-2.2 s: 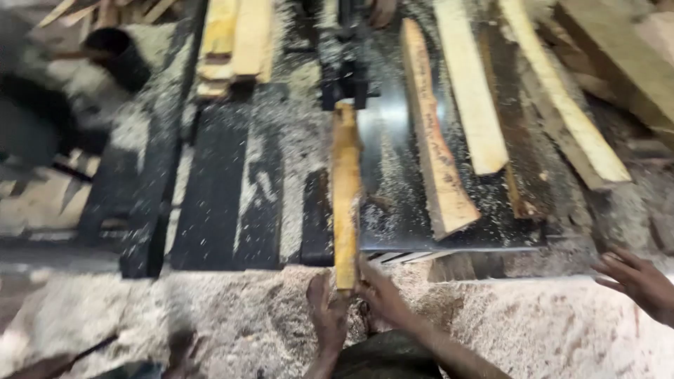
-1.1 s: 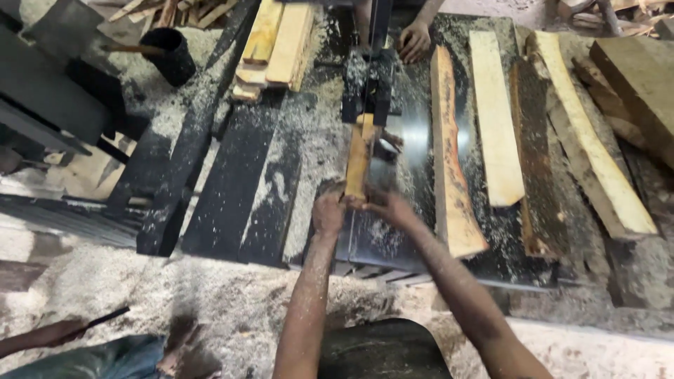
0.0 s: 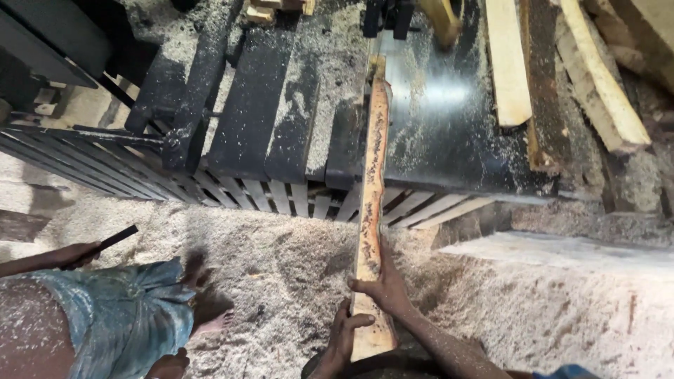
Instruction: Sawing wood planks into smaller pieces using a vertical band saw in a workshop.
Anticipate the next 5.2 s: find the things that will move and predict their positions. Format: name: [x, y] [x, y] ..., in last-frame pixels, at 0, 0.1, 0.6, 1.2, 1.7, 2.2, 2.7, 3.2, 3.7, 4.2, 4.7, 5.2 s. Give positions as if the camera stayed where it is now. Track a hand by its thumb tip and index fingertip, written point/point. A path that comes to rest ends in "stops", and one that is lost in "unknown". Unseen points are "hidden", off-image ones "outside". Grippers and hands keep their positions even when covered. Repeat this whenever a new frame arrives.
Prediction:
yellow plank with a dark knot: [437, 15] [437, 15] [437, 15] [437, 15] [437, 15] [437, 15] [437, 15] [461, 84] [372, 170] [370, 117] [375, 79] [378, 100]
orange plank with speckled bark edge: [372, 211] [369, 206] [364, 179] [365, 149] [369, 151] [373, 134] [373, 103] [380, 62] hidden hidden hidden hidden
left hand: [368, 319]/[367, 301] [365, 315]/[362, 298] [162, 196]/[178, 176] [184, 165]/[194, 147] [273, 229]/[265, 198] [366, 238]/[352, 194] [383, 191]/[355, 146] [379, 151]/[353, 121] [187, 118]/[205, 114] [173, 137]/[198, 139] [188, 157]/[190, 135] [188, 176]/[188, 151]
right hand: [352, 287]/[383, 239] [345, 279]/[380, 227] [340, 255]/[373, 210] [348, 192]/[379, 161] [366, 252]/[384, 218] [368, 222]/[375, 197] [369, 165]/[384, 138] [444, 138]/[458, 129] [354, 244]/[381, 219] [344, 189]/[377, 165] [354, 138]/[371, 128] [363, 191]/[363, 175]

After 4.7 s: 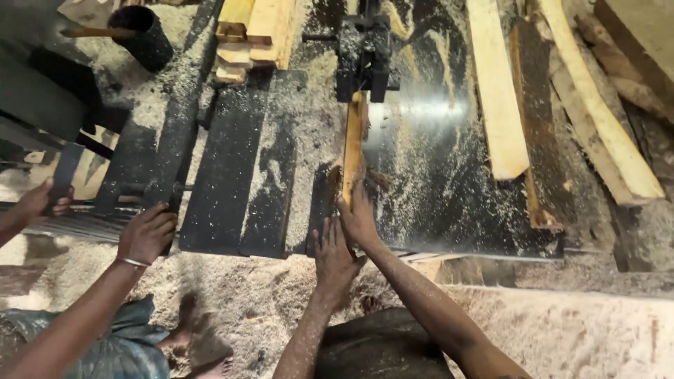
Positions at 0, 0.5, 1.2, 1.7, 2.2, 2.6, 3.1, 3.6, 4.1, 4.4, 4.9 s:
yellow plank with a dark knot: [354, 156] [359, 176] [364, 134] [364, 134] hidden hidden hidden hidden hidden hidden hidden
pale flat plank with angled end: [496, 84] [496, 84] [496, 84] [494, 96] [517, 100] [437, 295] [380, 330] [362, 368] [356, 317] [355, 285] [359, 239]
left hand: [166, 228]/[166, 204] [167, 248]/[165, 222] [177, 228]/[177, 208] [144, 222]/[158, 199] [317, 326]/[300, 293] outside/[385, 330] outside outside outside/[349, 371] outside/[348, 364] [366, 372]/[350, 326]
right hand: [341, 200]/[359, 184] [352, 260]/[353, 240] [480, 163]/[524, 139] [472, 168]/[509, 148] [501, 174]/[499, 170] [422, 335]/[438, 308] [391, 359]/[408, 332] outside outside/[392, 355] outside/[389, 344] [358, 343]/[386, 310]

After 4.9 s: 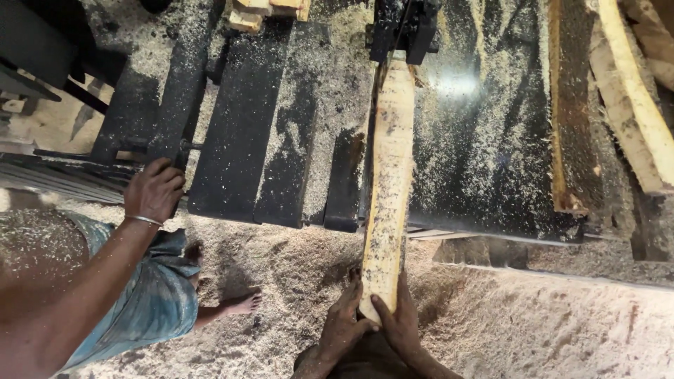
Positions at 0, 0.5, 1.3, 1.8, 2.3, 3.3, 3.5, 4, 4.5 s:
pale flat plank with angled end: [390, 189] [390, 162] [391, 110] [393, 70] outside [462, 90] [430, 185] [425, 247] [425, 274]
thin pale wood strip: hidden hidden hidden hidden hidden [440, 95] [440, 95] [410, 169] [488, 85]
left hand: [378, 325]/[363, 283] [382, 288]/[366, 247] [389, 211]/[379, 174] [386, 190]/[371, 160] [378, 222]/[368, 197] [384, 340]/[371, 303] [389, 343]/[371, 306] [376, 273]/[371, 263] [474, 216]/[460, 166]
right hand: [373, 297]/[400, 268] [384, 251]/[403, 227] [391, 176]/[408, 158] [400, 127]/[406, 107] [428, 189]/[439, 174] [435, 194]/[467, 170] [396, 299]/[430, 280] [421, 323]/[418, 320] [428, 351]/[406, 345]

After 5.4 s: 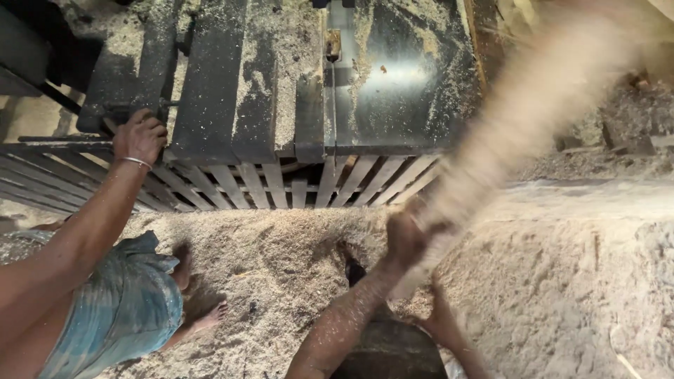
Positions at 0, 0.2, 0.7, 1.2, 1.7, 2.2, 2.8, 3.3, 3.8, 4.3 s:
pale flat plank with angled end: [495, 147] [378, 196] [355, 183] [352, 174] [352, 152] [352, 126] [349, 110] [354, 82] outside outside
dark bark-covered slab: [487, 42] [487, 42] [487, 42] [487, 42] [487, 42] [487, 42] [487, 42] [487, 42] [490, 34] [424, 135]
left hand: [447, 226]/[432, 209] [376, 177]/[373, 178] [367, 308]/[344, 263] [360, 295]/[341, 256] [363, 269]/[343, 231] [350, 229]/[339, 195] [154, 177]/[158, 158] [169, 141]/[168, 128] [353, 161]/[342, 142] [135, 124]/[156, 118]
right hand: [408, 317]/[441, 275] [384, 304]/[403, 272] [365, 266]/[381, 242] [358, 260]/[377, 235] [361, 241]/[377, 218] [356, 200]/[375, 179] [355, 155]/[370, 141] [357, 109]/[372, 99] [469, 101]/[509, 79] [409, 214]/[420, 194]

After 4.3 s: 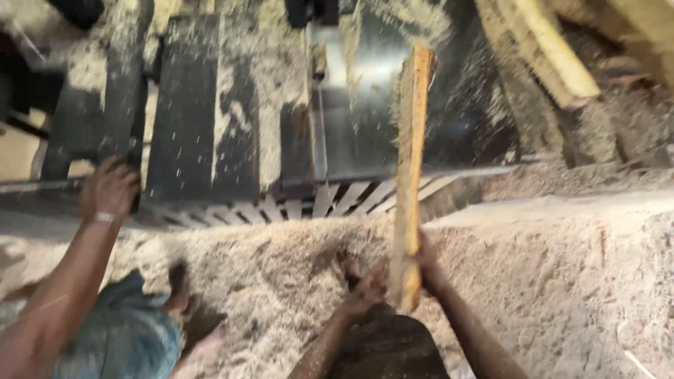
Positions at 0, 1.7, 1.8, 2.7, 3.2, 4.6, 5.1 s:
dark bark-covered slab: [412, 179] [315, 143] [316, 143] [311, 144] [323, 99] hidden hidden
long curved pale plank: [546, 51] [546, 51] [546, 51] [546, 51] [546, 51] [378, 264] [329, 251]
left hand: [94, 168]/[120, 156] [129, 199]/[128, 181] [135, 191]/[159, 180] [327, 245]/[322, 236] [312, 199]/[310, 193] [99, 178]/[117, 170] [87, 180]/[110, 168]
right hand: [400, 254]/[413, 224] [303, 188]/[330, 152] [304, 184]/[330, 150] [341, 246]/[341, 226] [334, 190]/[331, 170] [378, 364]/[398, 299] [325, 324]/[353, 280]

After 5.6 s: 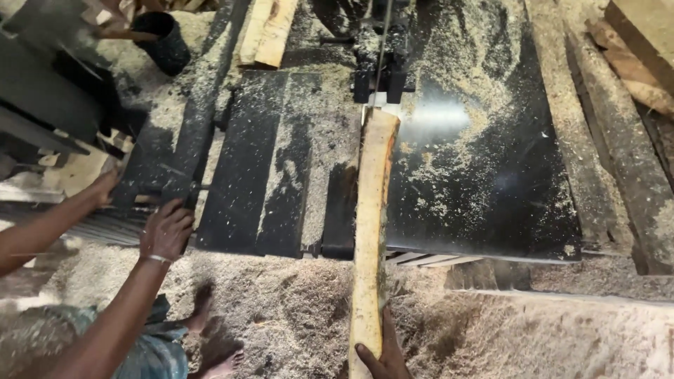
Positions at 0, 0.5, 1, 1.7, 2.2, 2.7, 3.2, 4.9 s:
long curved pale plank: [371, 242] [411, 176] [410, 154] [458, 142] [451, 97] [483, 65] stops
thick olive-brown plank: [645, 37] [645, 37] [645, 37] [645, 37] outside outside [434, 286] [358, 199]
left hand: [185, 228]/[180, 202] [189, 260]/[208, 238] [378, 253]/[356, 226] [389, 245]/[360, 216] [362, 207]/[334, 187] [375, 216]/[351, 201] [387, 364]/[387, 353] [369, 355]/[365, 299]
right hand: [360, 343]/[387, 309] [374, 294]/[389, 266] [373, 231]/[391, 207] [396, 231]/[404, 209] outside [564, 215]/[595, 208] [430, 346]/[445, 316] [359, 288]/[382, 249]

